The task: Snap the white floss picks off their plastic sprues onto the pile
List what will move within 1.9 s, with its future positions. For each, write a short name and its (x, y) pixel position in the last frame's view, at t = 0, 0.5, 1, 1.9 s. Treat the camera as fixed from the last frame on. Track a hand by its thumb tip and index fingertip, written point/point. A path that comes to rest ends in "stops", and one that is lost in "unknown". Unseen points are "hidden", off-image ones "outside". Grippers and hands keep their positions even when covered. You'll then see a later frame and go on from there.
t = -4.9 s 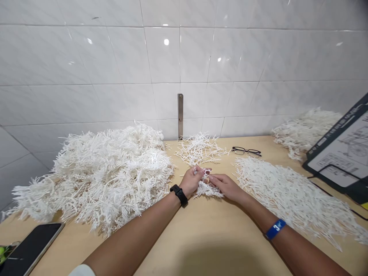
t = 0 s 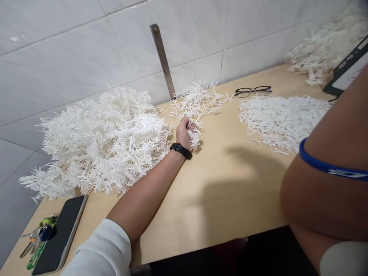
white plastic sprue of floss picks: hidden (195, 135) (198, 139) (204, 140)

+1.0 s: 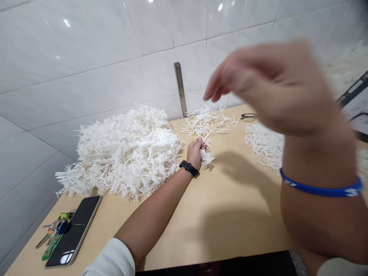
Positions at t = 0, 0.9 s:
left hand: (202, 136)/(202, 145) (209, 140)/(208, 145)
right hand: (228, 73)/(218, 93) (216, 153)/(216, 157)

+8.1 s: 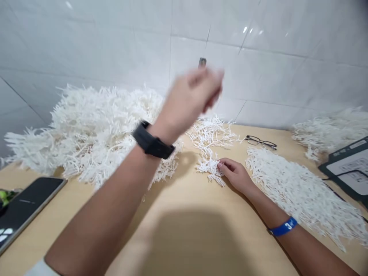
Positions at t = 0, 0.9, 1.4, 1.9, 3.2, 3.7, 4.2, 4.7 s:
white plastic sprue of floss picks: (210, 169) (219, 172) (214, 176) (216, 175) (214, 168) (217, 162) (214, 158) (223, 173)
left hand: (222, 92)/(220, 110) (221, 164)/(212, 171) (224, 172)/(220, 176) (225, 174)/(222, 177) (227, 169)/(220, 172) (225, 158)/(217, 163) (216, 152)/(211, 160) (224, 164)/(219, 170)
right hand: (219, 164)/(218, 169) (222, 164)/(219, 170) (221, 171)/(226, 179) (223, 171)/(223, 182) (230, 165)/(232, 176) (252, 154)/(264, 167) (237, 155)/(235, 156) (225, 163)/(221, 161)

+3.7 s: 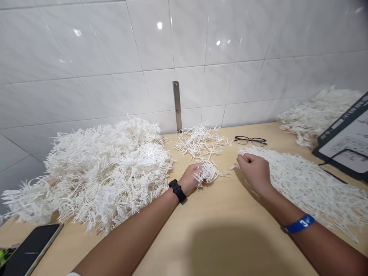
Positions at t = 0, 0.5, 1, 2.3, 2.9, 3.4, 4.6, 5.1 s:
white plastic sprue of floss picks: (206, 173) (204, 169) (216, 183) (215, 184) (215, 184) (214, 186) (210, 191) (214, 193)
left hand: (212, 167)/(207, 174) (204, 162)/(201, 171) (214, 173)/(212, 179) (214, 176)/(213, 180) (211, 176)/(212, 180) (211, 179)/(213, 184) (215, 180)/(212, 187) (218, 183)/(215, 187)
right hand: (239, 157)/(252, 168) (225, 161)/(225, 162) (215, 172)/(211, 170) (213, 173)/(214, 178) (210, 173)/(215, 180) (210, 176)/(214, 183) (212, 180)/(219, 187) (213, 180)/(220, 189)

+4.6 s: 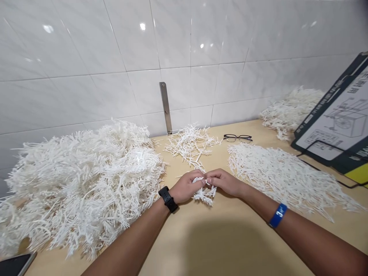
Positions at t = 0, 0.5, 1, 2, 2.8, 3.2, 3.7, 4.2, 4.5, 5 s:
white plastic sprue of floss picks: (205, 192) (208, 194) (204, 189) (210, 199) (209, 196) (209, 198) (209, 202) (210, 202) (209, 204) (210, 199)
left hand: (208, 180)/(206, 188) (212, 183)/(209, 187) (208, 178)/(206, 186) (207, 188)/(210, 192) (211, 185)/(209, 191) (210, 188)/(209, 192) (208, 190)/(213, 193) (212, 190)/(216, 195) (214, 192)/(220, 198) (212, 188)/(212, 195)
right hand: (205, 180)/(213, 187) (207, 180)/(214, 188) (211, 169)/(220, 179) (201, 187)/(212, 190) (224, 153)/(236, 166) (205, 176)/(217, 183) (200, 187)/(208, 194) (202, 185)/(213, 195) (203, 187)/(215, 198) (212, 166)/(220, 181)

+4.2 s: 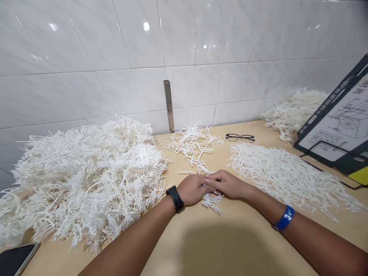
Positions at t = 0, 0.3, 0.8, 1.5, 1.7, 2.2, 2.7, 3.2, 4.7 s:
white plastic sprue of floss picks: (212, 199) (211, 201) (212, 196) (211, 200) (211, 201) (207, 194) (209, 189) (195, 171) (197, 160)
left hand: (215, 187)/(218, 192) (217, 189)/(223, 196) (215, 185)/(214, 192) (210, 188)/(210, 194) (215, 191)/(212, 194) (215, 183)/(211, 193) (211, 175)/(209, 185) (190, 158)/(191, 168) (190, 163)/(190, 157)
right hand: (205, 182)/(216, 193) (206, 184)/(218, 196) (215, 163)/(223, 178) (204, 185)/(218, 193) (205, 184)/(220, 191) (219, 161)/(228, 177) (211, 170)/(215, 181) (193, 160)/(195, 173) (205, 150)/(207, 159)

